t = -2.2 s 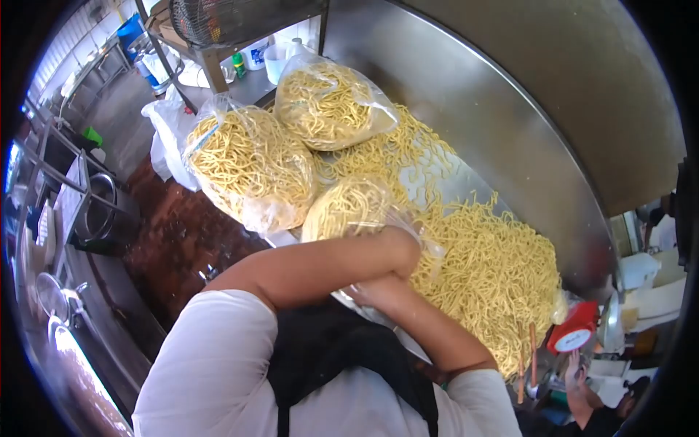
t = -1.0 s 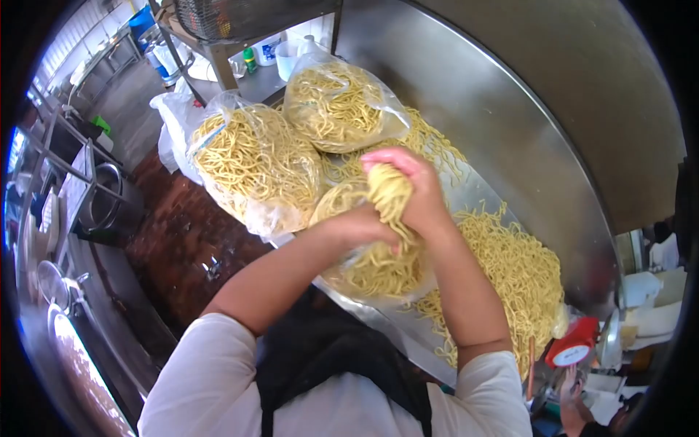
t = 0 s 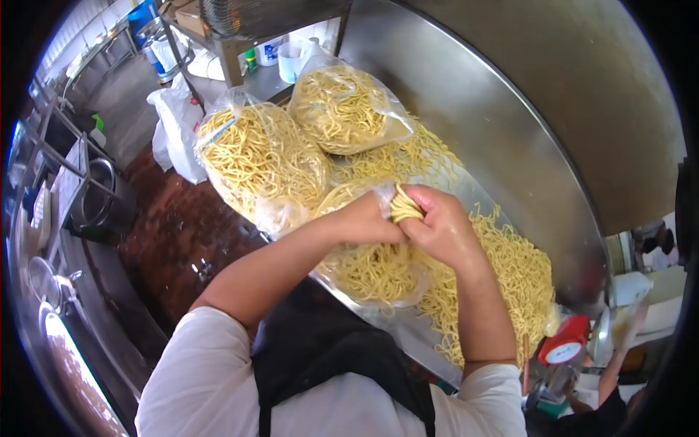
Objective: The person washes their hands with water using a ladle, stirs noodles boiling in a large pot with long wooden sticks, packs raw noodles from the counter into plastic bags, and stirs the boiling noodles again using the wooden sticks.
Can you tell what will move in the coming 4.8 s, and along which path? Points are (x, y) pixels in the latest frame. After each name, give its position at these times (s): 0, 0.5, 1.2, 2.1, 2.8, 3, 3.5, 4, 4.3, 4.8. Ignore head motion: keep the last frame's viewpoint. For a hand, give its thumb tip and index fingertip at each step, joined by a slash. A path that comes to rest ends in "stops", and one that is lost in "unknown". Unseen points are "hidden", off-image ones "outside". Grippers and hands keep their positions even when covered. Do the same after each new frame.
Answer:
clear plastic bag of noodles: (369, 251) (366, 251) (373, 248) (377, 246) (369, 252) (379, 238) (382, 240) (378, 245) (380, 239) (385, 246)
left hand: (410, 235)/(424, 212) (358, 240)/(372, 225) (393, 237)/(419, 206) (360, 224)/(366, 214) (380, 189)/(390, 196) (364, 169)/(380, 179) (347, 188)/(354, 192) (377, 196)/(399, 214) (319, 174)/(350, 191) (436, 208)/(447, 207)
right hand: (410, 218)/(406, 204) (402, 211)/(400, 213) (473, 231)/(470, 221) (488, 240)/(483, 258) (377, 217)/(374, 201) (424, 233)/(430, 231) (417, 300)/(427, 299) (385, 202)/(387, 192) (449, 262)/(464, 256) (436, 204)/(455, 212)

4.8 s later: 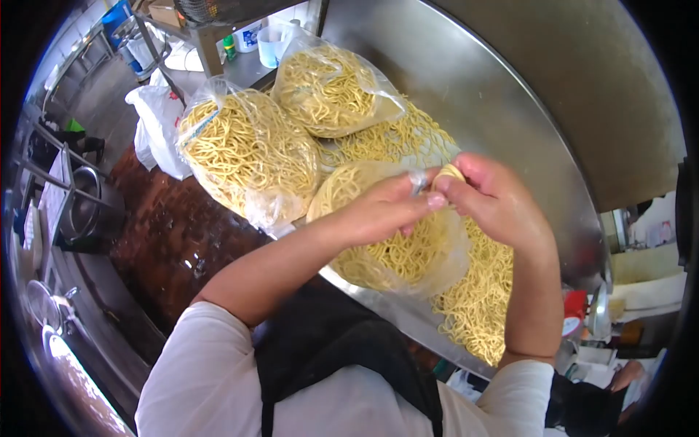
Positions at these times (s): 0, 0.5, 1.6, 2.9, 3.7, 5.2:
clear plastic bag of noodles: (389, 235) (382, 226) (385, 231) (361, 236) (364, 235) (438, 143)
left hand: (442, 193)/(450, 190) (361, 213)/(343, 210) (380, 178)/(390, 175) (380, 308)/(366, 305) (363, 282)/(348, 287) (486, 84)/(479, 89)
right hand: (443, 189)/(461, 197) (455, 164)/(480, 188) (399, 199)/(400, 184) (365, 178)/(370, 173) (396, 107)/(399, 96) (466, 323)/(483, 309)

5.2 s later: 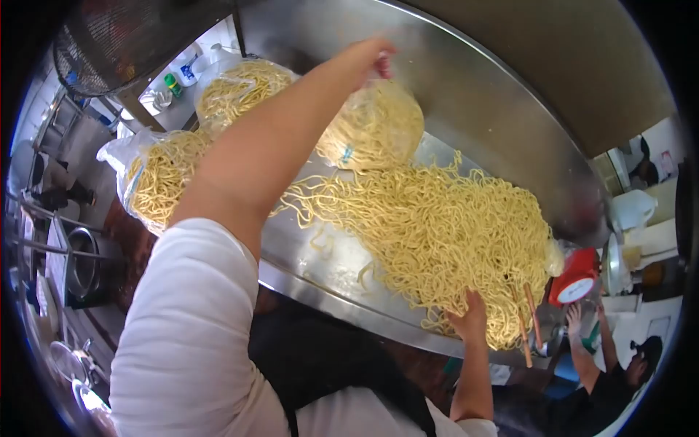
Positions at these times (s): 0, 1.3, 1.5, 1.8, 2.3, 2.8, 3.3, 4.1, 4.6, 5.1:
pile of loose yellow noodles: (453, 235) (451, 246) (438, 245) (428, 243) (422, 240) (429, 235) (427, 246) (422, 232) (410, 230) (410, 230)
pair of short wooden sticks: (529, 322) (536, 297) (530, 294) (530, 295) (561, 300) (500, 239) (540, 297) (507, 306) (503, 311) (497, 321)
left hand: (395, 44)/(392, 52) (427, 248)/(428, 235) (397, 243)/(399, 230) (363, 238)/(362, 225) (411, 308)/(428, 280) (427, 264)/(421, 255) (434, 271)/(443, 258) (441, 297)/(451, 272) (363, 261)/(359, 241) (310, 305)/(306, 282)
right hand: (450, 313)/(469, 295) (533, 314)/(540, 293) (530, 317)/(540, 293) (536, 329)/(547, 317) (568, 340)/(576, 325) (507, 259)/(513, 251) (541, 298)/(547, 299) (500, 307)/(510, 305) (486, 197)/(491, 202) (540, 187)/(534, 198)

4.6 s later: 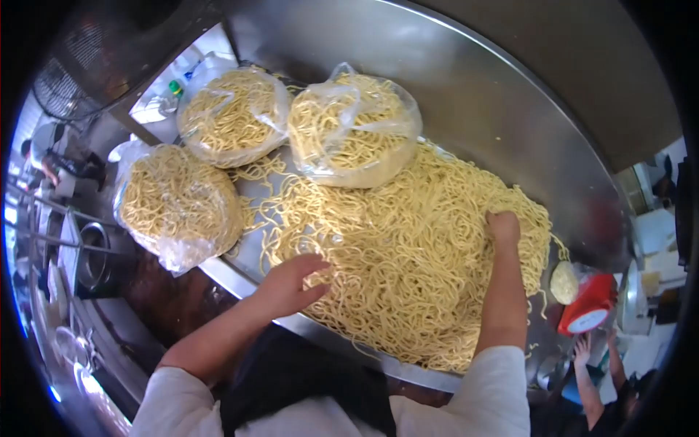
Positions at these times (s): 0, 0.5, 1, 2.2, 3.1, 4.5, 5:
left hand: (328, 289)/(328, 267) (268, 329)/(268, 305) (152, 354)/(172, 330) outside (290, 428)/(300, 426) (238, 433)/(245, 430) (189, 406)/(196, 406)
right hand: (492, 216)/(499, 222) (548, 217)/(540, 230) (179, 375)/(187, 377) (209, 381)/(208, 375) (192, 353)/(193, 350) (108, 316)/(115, 315) unknown

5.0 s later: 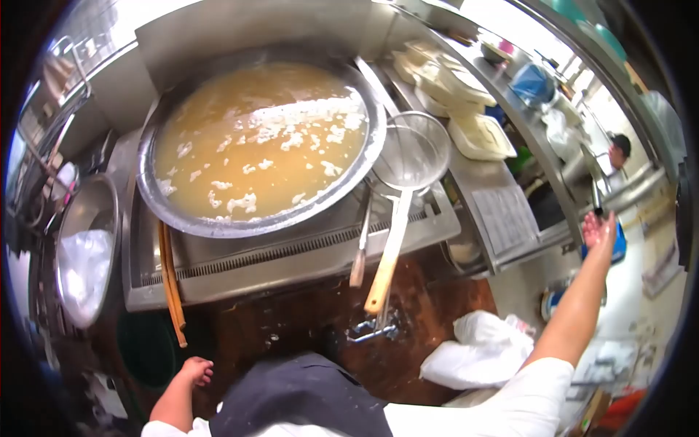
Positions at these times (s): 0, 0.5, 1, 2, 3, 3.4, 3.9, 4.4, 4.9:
metal ladle: hidden hidden (297, 151) (159, 356) (152, 304) (181, 291) (150, 252) stops
long wooden stick: (170, 284) (170, 284) (170, 284) (170, 284) (170, 284) (154, 263) (102, 231) (98, 236) (98, 236)
long wooden stick: (176, 275) (176, 275) (176, 275) (176, 275) (176, 275) (156, 252) (101, 225) (93, 234) (93, 234)
left hand: (211, 365)/(210, 367) (219, 366)/(218, 370) (209, 383)/(211, 388) outside (123, 257)/(121, 250) (171, 277)/(170, 264) (112, 258)/(110, 246) (155, 238)/(169, 240) (148, 229)/(149, 234)
right hand: (611, 211)/(594, 212) (591, 168)/(586, 165) (390, 280)/(369, 243) (171, 373)/(174, 369) (175, 375)/(179, 362) (187, 362)/(196, 351) (153, 312)/(161, 304) (145, 248)/(154, 258) (144, 233)/(143, 243)

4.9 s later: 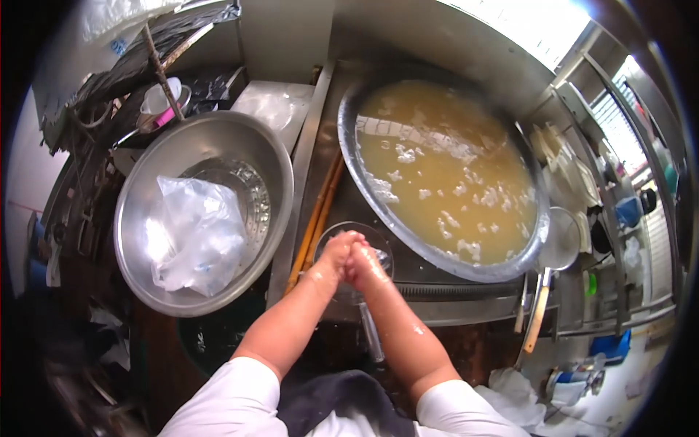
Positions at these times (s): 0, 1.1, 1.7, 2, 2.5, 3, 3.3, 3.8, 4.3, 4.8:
long wooden stick: (311, 224) (311, 224) (297, 261) (289, 284) (319, 226) (393, 218) (340, 175) (341, 129) (415, 156) (424, 185)
long wooden stick: (321, 221) (321, 221) (303, 259) (310, 266) (482, 228) (538, 309) (467, 218) (484, 193) (577, 249) (526, 214)
boiling noodles: hidden hidden hidden hidden hidden hidden hidden (455, 150) (475, 161) (474, 170)
left hand: (360, 233)/(360, 239) (320, 259)/(328, 263) (298, 322)/(296, 321) (295, 331)/(301, 332) (291, 336)/(293, 330) (309, 285)/(316, 277) (275, 254)/(271, 244) (318, 146)/(313, 148) (430, 163)/(427, 159) (442, 199)/(440, 192)
right hand: (349, 235)/(344, 247) (353, 278)/(355, 253) (325, 320)/(324, 311) (295, 303)/(287, 307) (517, 369)/(523, 336) (591, 360)/(592, 336) (471, 231)/(469, 229) (485, 202)/(483, 192) (632, 306)/(626, 299) (531, 221)/(528, 221)

